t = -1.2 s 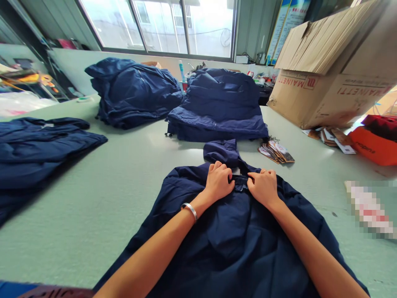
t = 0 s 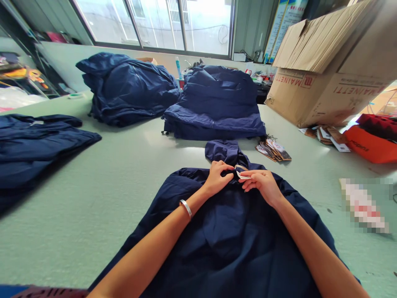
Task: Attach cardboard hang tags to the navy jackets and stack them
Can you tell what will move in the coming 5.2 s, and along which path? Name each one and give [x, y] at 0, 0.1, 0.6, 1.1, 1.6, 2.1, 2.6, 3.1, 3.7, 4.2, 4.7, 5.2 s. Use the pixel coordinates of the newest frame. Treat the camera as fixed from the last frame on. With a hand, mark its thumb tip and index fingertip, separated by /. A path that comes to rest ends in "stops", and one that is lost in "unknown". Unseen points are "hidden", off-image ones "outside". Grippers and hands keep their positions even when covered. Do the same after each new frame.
navy hooded jacket: [231, 232] [231, 232] [231, 233] [232, 233] [232, 233] [232, 233] [227, 231] [231, 223] stops
cardboard hang tag with forest print: [279, 150] [279, 150] [279, 150] [279, 150] [279, 150] [279, 150] [279, 150] [279, 148] [284, 159] [283, 161] [284, 163] [284, 151]
left hand: [231, 173]/[235, 171] [235, 172]/[235, 172] [236, 169]/[235, 175] [239, 174]/[238, 176] [239, 175]/[239, 177] [238, 175]/[238, 176] [236, 173]/[233, 174] [231, 156]/[236, 155] [279, 168]/[280, 163] [277, 172]/[280, 168] [277, 173]/[281, 168] [271, 155]/[271, 146]
right hand: [246, 176]/[240, 177] [247, 175]/[240, 177] [239, 186]/[236, 176] [238, 183]/[237, 177] [237, 182]/[238, 176] [238, 185]/[237, 176] [244, 176]/[243, 169] [279, 158]/[279, 153] [288, 160]/[289, 160] [280, 162]/[286, 157] [288, 158]/[288, 160] [293, 142]/[296, 141]

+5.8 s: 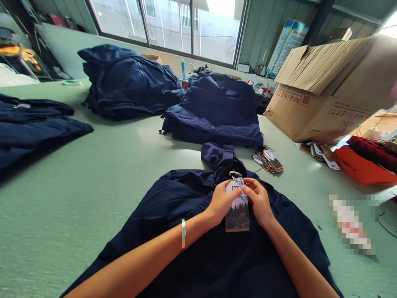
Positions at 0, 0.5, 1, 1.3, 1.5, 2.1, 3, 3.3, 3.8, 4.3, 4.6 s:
cardboard hang tag with forest print: [237, 207] [241, 216] [242, 219] [245, 216] [242, 215] [242, 218] [241, 219] [241, 219] [242, 218] stops
left hand: [244, 192]/[243, 187] [248, 205]/[248, 203] [248, 208]/[247, 207] [245, 192]/[243, 202] [230, 170]/[236, 170] [232, 176]/[231, 178] [229, 172]/[231, 181] [235, 180]/[234, 179] [239, 181]/[235, 185] [236, 179]/[235, 181] [236, 176]/[235, 177]
right hand: [243, 186]/[243, 182] [253, 178]/[245, 181] [248, 182]/[247, 177] [250, 180]/[249, 180] [247, 180]/[244, 181] [241, 184]/[242, 188] [238, 188]/[238, 192] [238, 187]/[238, 191] [238, 188]/[238, 193] [240, 186]/[238, 189] [249, 178]/[244, 181]

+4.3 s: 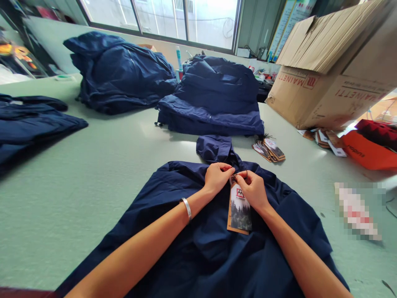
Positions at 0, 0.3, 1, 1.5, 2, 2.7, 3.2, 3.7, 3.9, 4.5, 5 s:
navy hooded jacket: [220, 230] [221, 232] [218, 225] [217, 218] [216, 219] [217, 220] [219, 222] [219, 221] [216, 222] [216, 228] [217, 229]
cardboard hang tag with forest print: [239, 207] [241, 206] [236, 181] [236, 179] [236, 180] [237, 181] [238, 182] [238, 181] [237, 183] [238, 186] [238, 187]
left hand: [234, 169]/[233, 171] [233, 166]/[232, 167] [234, 138]/[234, 139] [232, 138]/[233, 138] [232, 138]/[233, 139] [238, 146]/[239, 147] [239, 157]/[240, 156] [235, 159]/[237, 159] [233, 160]/[236, 161] [239, 164]/[240, 168] [240, 164]/[241, 168]
right hand: [238, 176]/[236, 179] [247, 167]/[241, 170] [230, 144]/[233, 143] [229, 140]/[228, 141] [232, 141]/[227, 140] [238, 135]/[235, 135] [247, 130]/[246, 133] [254, 134]/[253, 138] [257, 148]/[257, 152] [258, 170]/[255, 161] [256, 174]/[251, 171]

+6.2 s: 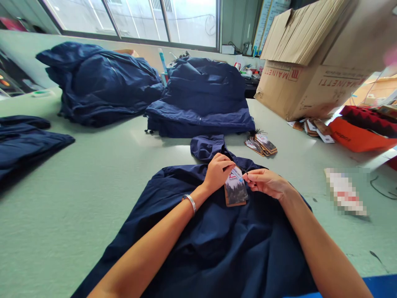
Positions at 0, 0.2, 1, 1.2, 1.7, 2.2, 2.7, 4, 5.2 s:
cardboard hang tag with forest print: [235, 186] [236, 187] [239, 193] [239, 193] [239, 194] [239, 196] [241, 195] stops
left hand: [234, 164]/[236, 166] [234, 164]/[237, 167] [240, 169]/[242, 173] [240, 169]/[242, 173] [239, 170]/[241, 170] [236, 171]/[240, 172] [239, 170]/[241, 172] stops
right hand: [246, 178]/[244, 180] [247, 175]/[245, 176] [244, 169]/[239, 166] [244, 169]/[238, 168] [243, 171]/[236, 170] [241, 172]/[234, 171] [244, 170]/[246, 173] [245, 170]/[242, 174] [243, 170]/[241, 174]

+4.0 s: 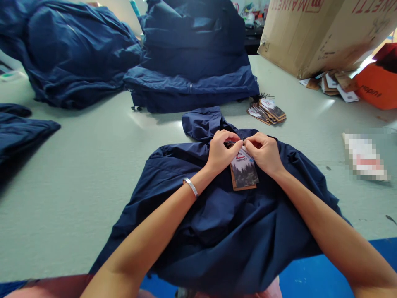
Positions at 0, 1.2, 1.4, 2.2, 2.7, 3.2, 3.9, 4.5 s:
left hand: [240, 142]/[241, 144] [241, 141]/[244, 143] [240, 140]/[243, 143] [240, 140]/[241, 144] [239, 138]/[241, 143] [241, 134]/[241, 140] [241, 132]/[242, 137] [244, 142]/[245, 144]
right hand: [246, 141]/[244, 147] [245, 142]/[242, 146] [244, 141]/[242, 146] [243, 143]/[242, 148] [238, 146]/[240, 147] [239, 148]/[241, 149] [237, 145]/[240, 140] [244, 138]/[246, 139]

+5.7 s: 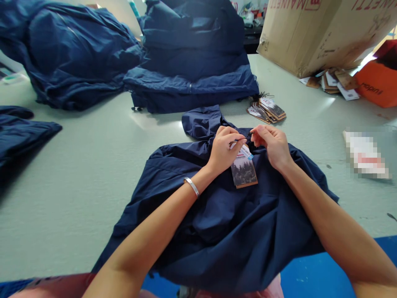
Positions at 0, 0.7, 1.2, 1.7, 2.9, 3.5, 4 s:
left hand: [245, 139]/[246, 141] [246, 142]/[245, 145] [243, 142]/[241, 146] [239, 140]/[237, 146] [245, 143]/[245, 131] [242, 145]/[247, 131] [241, 145]/[244, 133]
right hand: [255, 125]/[252, 135] [247, 134]/[247, 139] [245, 139]/[247, 140] [250, 134]/[252, 140] [245, 139]/[248, 149] stops

